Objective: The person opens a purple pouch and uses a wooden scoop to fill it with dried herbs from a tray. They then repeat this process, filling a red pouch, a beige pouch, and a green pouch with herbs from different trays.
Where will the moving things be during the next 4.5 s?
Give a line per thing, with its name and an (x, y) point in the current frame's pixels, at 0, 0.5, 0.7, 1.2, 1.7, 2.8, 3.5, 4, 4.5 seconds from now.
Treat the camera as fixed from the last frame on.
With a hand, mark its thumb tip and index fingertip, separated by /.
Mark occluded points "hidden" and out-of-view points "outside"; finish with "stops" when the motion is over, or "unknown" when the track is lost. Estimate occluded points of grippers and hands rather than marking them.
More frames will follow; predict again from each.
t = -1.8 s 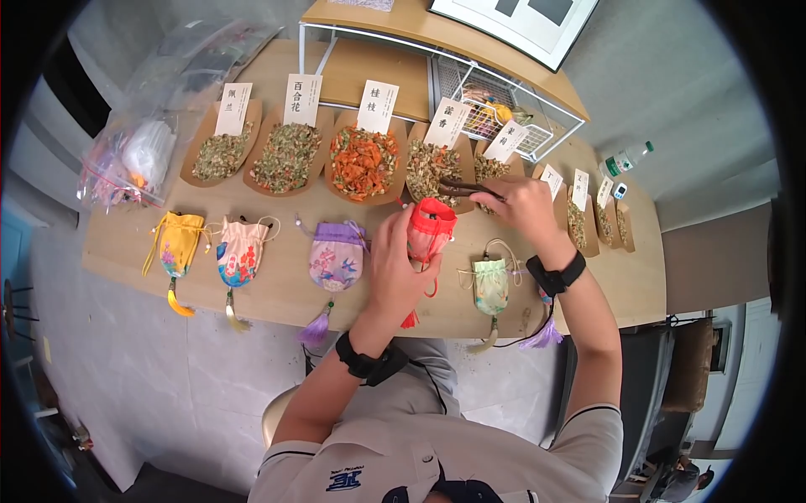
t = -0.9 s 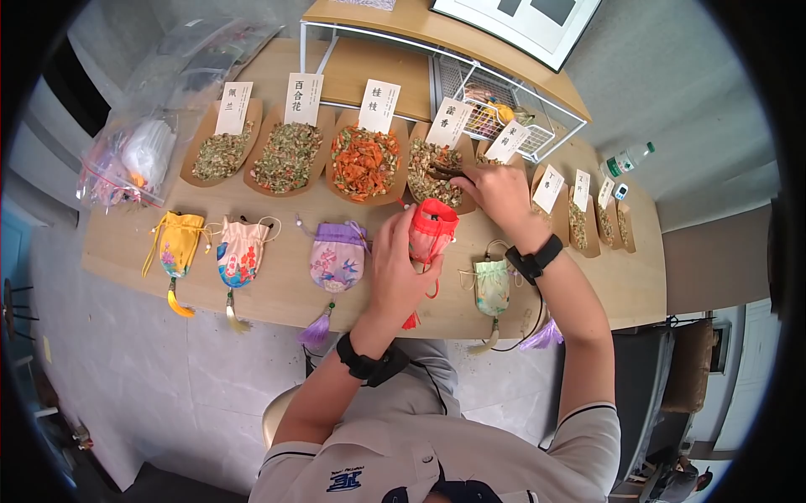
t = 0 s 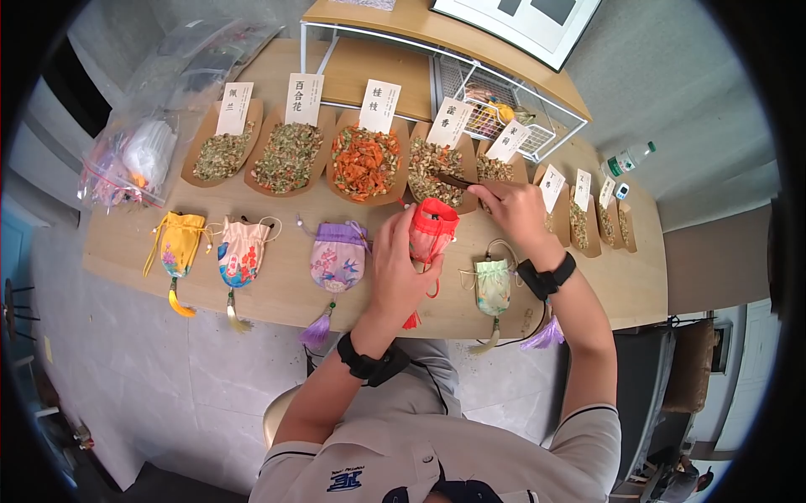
dark wooden tongs: (461, 182) (475, 201) (479, 177) (459, 164) (454, 174) (470, 185) (473, 197) (455, 145) (455, 167)
right hand: (470, 190)/(485, 193) (483, 212)/(497, 203) (483, 184)/(496, 179) (465, 168)/(476, 165) (458, 179)/(470, 173) (475, 190)/(489, 192) (480, 206)/(494, 197) (460, 150)/(471, 150) (460, 172)/(470, 165)

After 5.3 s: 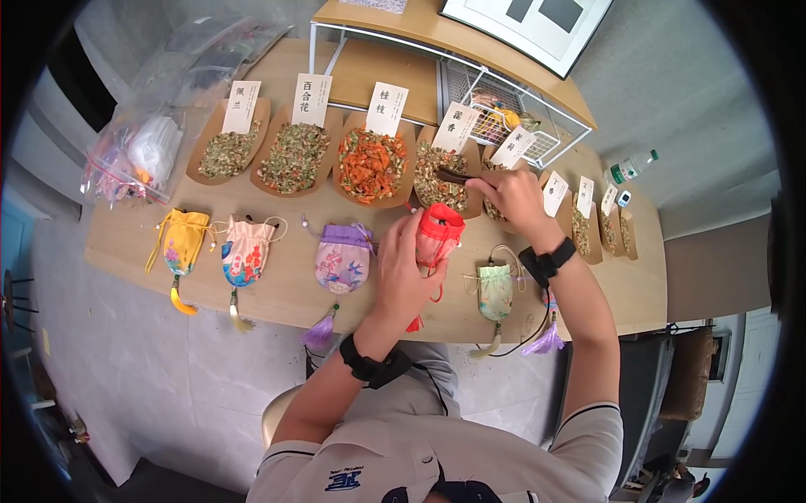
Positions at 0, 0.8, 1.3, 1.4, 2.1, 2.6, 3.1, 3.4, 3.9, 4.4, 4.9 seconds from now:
dark wooden tongs: (465, 177) (476, 198) (451, 179) (456, 179) (444, 158) (472, 167) (459, 169) (452, 172) (458, 177) (478, 197) (491, 188)
right hand: (470, 184)/(485, 185) (485, 208)/(496, 198) (454, 187)/(466, 178) (458, 187)/(469, 176) (447, 165)/(463, 161) (475, 173)/(491, 166) (462, 172)/(476, 177) (458, 175)/(469, 174) (463, 178)/(474, 176) (486, 203)/(498, 200) (497, 194)/(510, 189)

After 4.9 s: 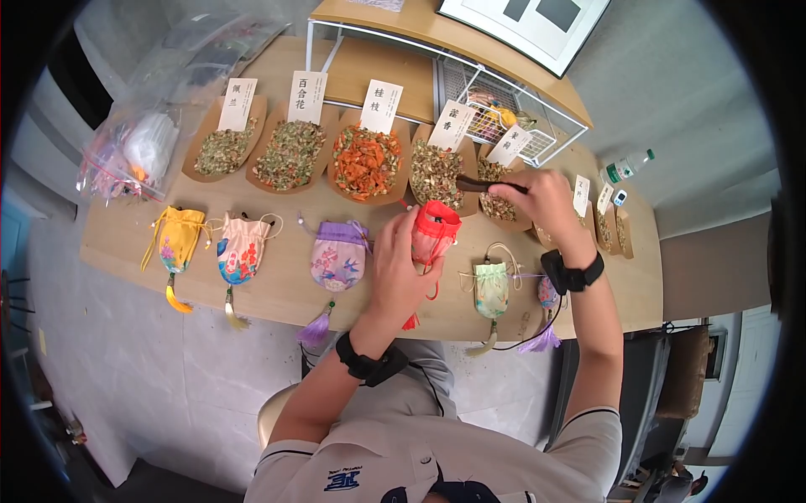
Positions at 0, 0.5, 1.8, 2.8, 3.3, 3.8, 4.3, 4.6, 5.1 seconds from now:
dark wooden tongs: (486, 186) (459, 180) (472, 194) (461, 184) (457, 184) (469, 188) (477, 198) (469, 206) (470, 182)
right hand: (493, 191)/(505, 187) (465, 181)/(475, 178) (479, 199)/(490, 195) (467, 191)/(480, 182) (460, 192)/(480, 189) (478, 194)/(489, 190) (484, 207)/(498, 199) (477, 214)/(493, 208) (472, 191)/(490, 189)

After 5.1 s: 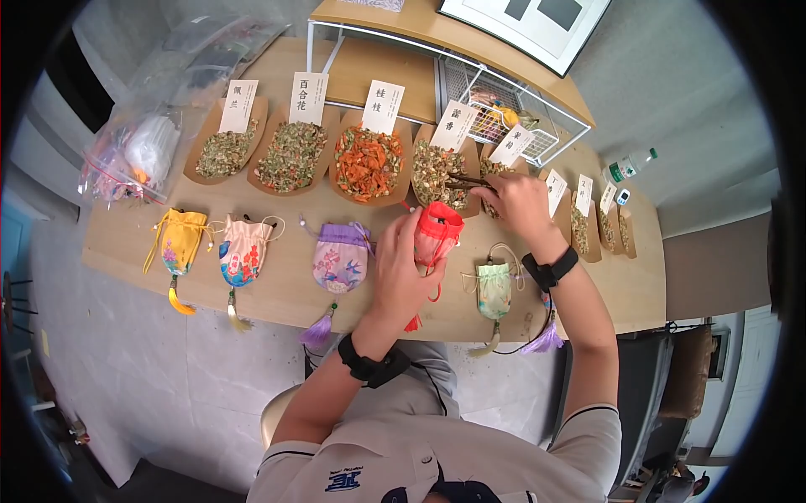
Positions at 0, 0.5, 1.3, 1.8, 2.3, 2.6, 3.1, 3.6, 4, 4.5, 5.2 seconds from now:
dark wooden tongs: (472, 182) (463, 183) (475, 211) (459, 187) (463, 176) (455, 176) (462, 177) (479, 213) (475, 170) (462, 190) (458, 198)
right hand: (474, 192)/(492, 189) (469, 194)/(488, 196) (483, 223)/(494, 214) (465, 198)/(482, 192) (467, 185)/(479, 176) (457, 184)/(473, 180) (467, 180)/(482, 187) (487, 223)/(499, 213) (478, 175)/(493, 173) (468, 192)/(479, 189) (460, 202)/(483, 203)

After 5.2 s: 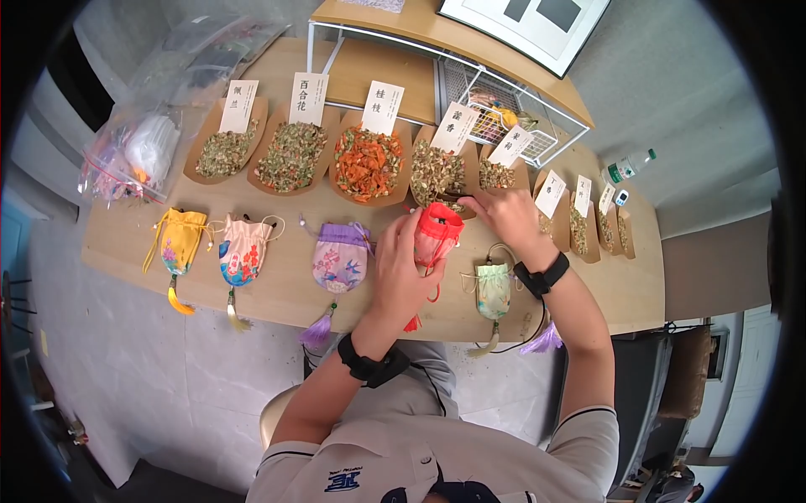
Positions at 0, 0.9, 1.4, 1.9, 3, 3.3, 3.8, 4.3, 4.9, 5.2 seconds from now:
dark wooden tongs: (457, 199) (473, 212) (476, 202) (459, 175) (451, 191) (456, 188) (473, 213) (452, 187) (451, 178) (450, 179)
right hand: (459, 202)/(482, 203) (483, 219)/(496, 216) (485, 210)/(498, 199) (464, 176)/(477, 177) (458, 193)/(474, 194) (463, 190)/(478, 194) (481, 220)/(495, 216) (459, 195)/(474, 185) (456, 186)/(471, 177) (454, 187)/(473, 186)

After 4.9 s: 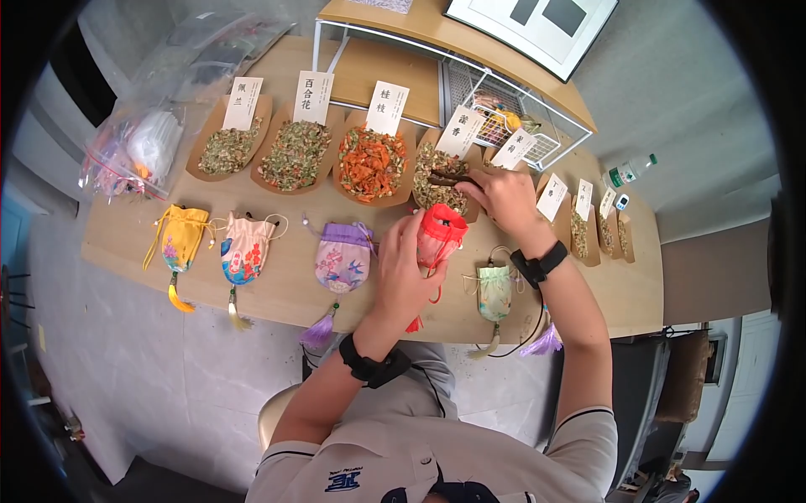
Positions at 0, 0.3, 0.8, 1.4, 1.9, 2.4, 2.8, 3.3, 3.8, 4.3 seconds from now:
dark wooden tongs: (455, 180) (454, 181) (479, 200) (474, 177) (459, 190) (458, 190) (480, 188) (482, 207) (482, 189) (460, 195)
right hand: (460, 188)/(474, 179) (457, 188)/(477, 188) (487, 206)/(496, 205) (480, 179)/(491, 177) (463, 190)/(478, 190) (464, 191)/(476, 192) (487, 192)/(497, 192) (490, 213)/(501, 212) (486, 188)/(497, 187) (466, 195)/(480, 197)

